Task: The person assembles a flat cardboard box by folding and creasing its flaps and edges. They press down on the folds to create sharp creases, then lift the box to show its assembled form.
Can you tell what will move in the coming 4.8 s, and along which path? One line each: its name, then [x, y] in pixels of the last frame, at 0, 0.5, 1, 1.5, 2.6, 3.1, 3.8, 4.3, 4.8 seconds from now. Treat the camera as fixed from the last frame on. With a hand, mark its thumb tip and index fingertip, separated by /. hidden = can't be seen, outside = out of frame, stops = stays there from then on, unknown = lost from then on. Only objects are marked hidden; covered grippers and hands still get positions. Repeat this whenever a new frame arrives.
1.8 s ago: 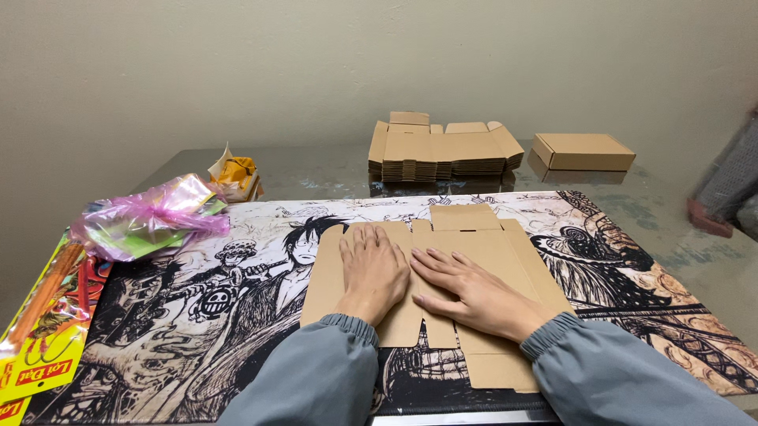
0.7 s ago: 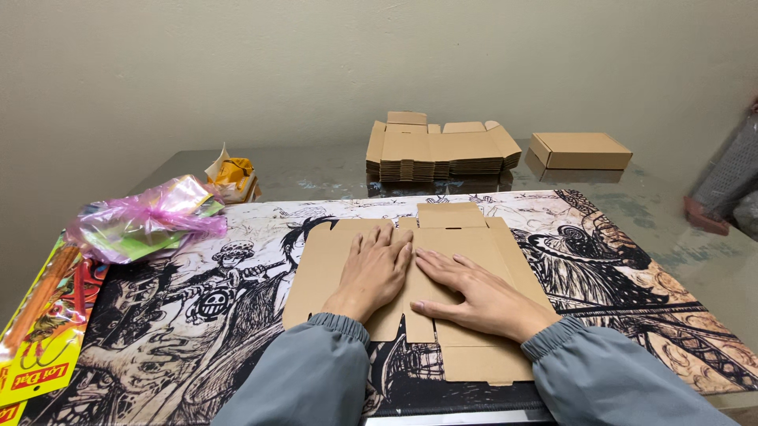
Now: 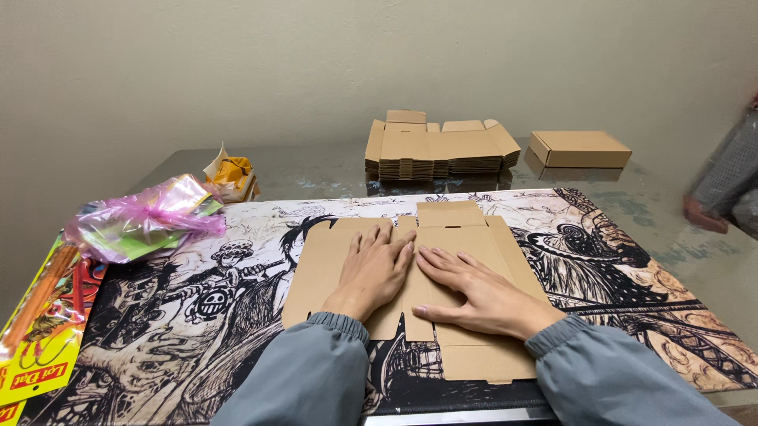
left hand: [411, 245]/[416, 233] [412, 247]/[416, 233] [423, 255]/[416, 232] [424, 256]/[416, 232] [425, 256]/[418, 231] [425, 256]/[418, 232] [427, 257]/[418, 231] [465, 305]/[436, 240] [463, 319]/[438, 242]
right hand: [421, 314]/[416, 259] [425, 314]/[416, 266] [438, 350]/[420, 268] [433, 344]/[420, 268] [471, 349]/[446, 280] [502, 351]/[470, 278] [497, 318]/[480, 268] [503, 312]/[482, 269] [530, 306]/[509, 259]

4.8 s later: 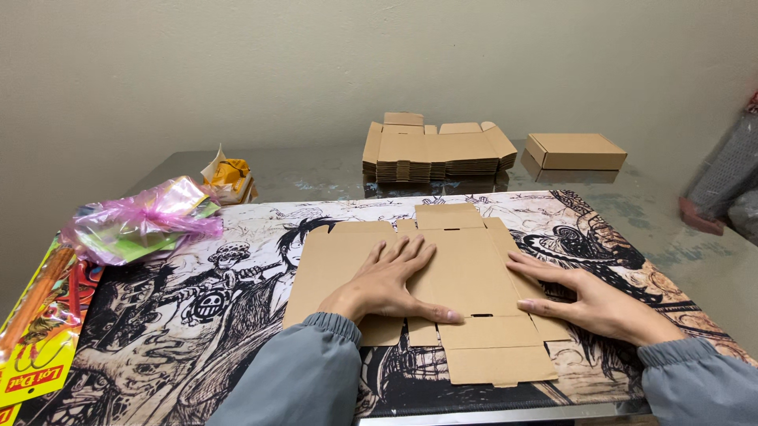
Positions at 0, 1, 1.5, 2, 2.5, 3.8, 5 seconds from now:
left hand: [458, 320]/[434, 243] [462, 319]/[434, 247] [460, 307]/[434, 248] [458, 291]/[437, 245] [445, 273]/[430, 240] stops
right hand: [525, 307]/[505, 261] [484, 244]/[485, 230] [486, 268]/[488, 247] [454, 229]/[463, 216] [445, 226]/[454, 218] [439, 226]/[444, 215] [436, 224]/[441, 217]

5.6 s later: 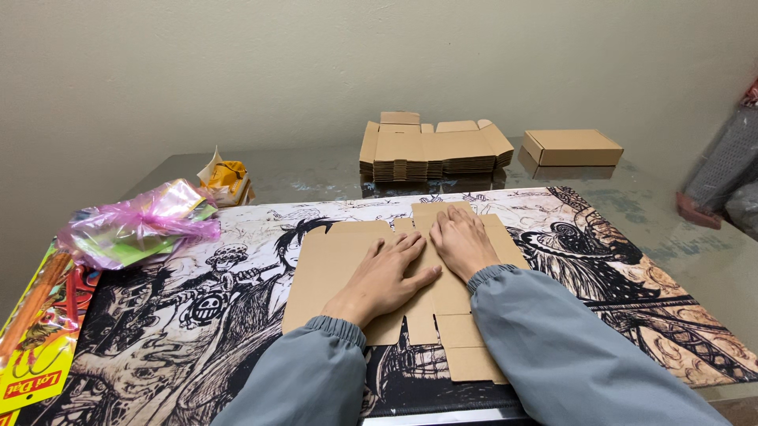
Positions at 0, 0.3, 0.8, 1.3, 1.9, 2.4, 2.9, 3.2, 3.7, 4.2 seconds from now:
left hand: [442, 268]/[427, 239] [441, 269]/[427, 239] [440, 269]/[426, 238] [441, 269]/[426, 239] [440, 267]/[425, 239] [439, 267]/[422, 237] [440, 267]/[422, 238] [440, 267]/[422, 238] [437, 267]/[423, 238] [427, 259]/[423, 235]
right hand: [433, 223]/[436, 218] [431, 223]/[432, 215] [431, 224]/[426, 215] [431, 225]/[427, 215] [436, 225]/[445, 217] [455, 231]/[492, 226] [455, 230]/[490, 225] [461, 238]/[484, 226] [458, 281]/[466, 253] [447, 309]/[455, 267]

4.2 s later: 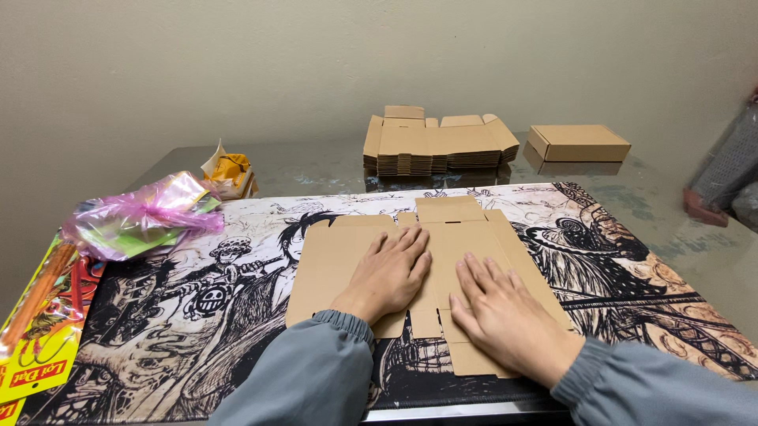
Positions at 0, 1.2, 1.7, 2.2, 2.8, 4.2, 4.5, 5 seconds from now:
left hand: [430, 254]/[427, 230] [430, 255]/[428, 231] [431, 255]/[429, 232] [430, 255]/[428, 232] [430, 256]/[428, 232] [425, 235]/[416, 215] [427, 239]/[420, 220] [429, 259]/[416, 234]
right hand: [450, 304]/[458, 262] [434, 223]/[443, 210] [436, 211]/[434, 212] [432, 219]/[437, 210] [429, 220]/[436, 210] [430, 224]/[436, 213] stops

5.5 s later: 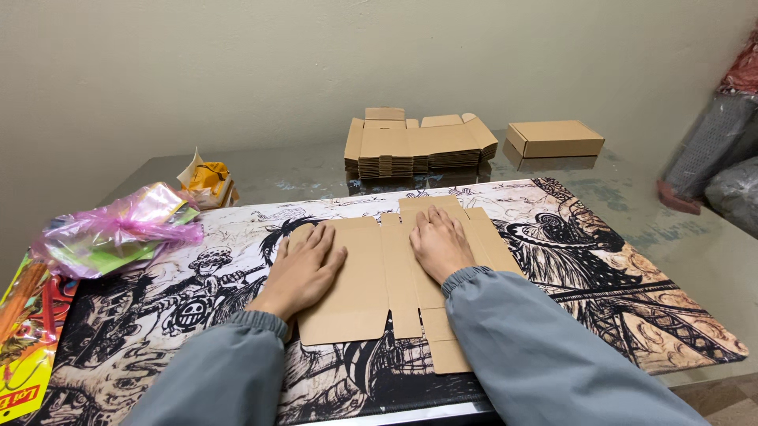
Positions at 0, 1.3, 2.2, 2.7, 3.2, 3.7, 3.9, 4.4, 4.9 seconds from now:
left hand: [345, 248]/[333, 229] [329, 239]/[334, 229] [300, 227]/[311, 229] [284, 220]/[295, 207] [285, 224]/[295, 200] [293, 220]/[301, 201] [290, 220]/[297, 200] [296, 214]/[298, 203] [305, 208]/[301, 227]
right hand: [416, 227]/[419, 215] [342, 250]/[324, 228] [350, 240]/[337, 217] [350, 242]/[350, 227] stops

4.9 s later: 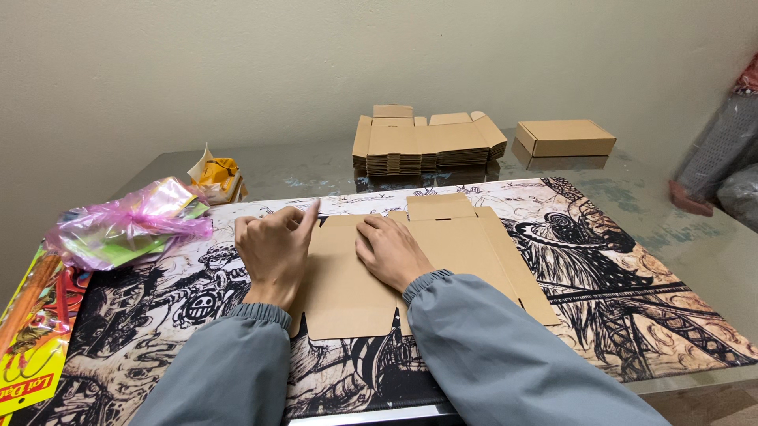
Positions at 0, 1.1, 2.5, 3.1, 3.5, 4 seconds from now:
left hand: [313, 204]/[309, 223] [340, 226]/[335, 219] [351, 229]/[352, 233] [377, 254]/[348, 225] [422, 296]/[407, 246] [425, 303]/[412, 250]
right hand: [355, 240]/[355, 227] [354, 241]/[354, 228] [376, 302]/[361, 273] [437, 349]/[409, 292] [442, 334]/[424, 281] [496, 311]/[487, 247]

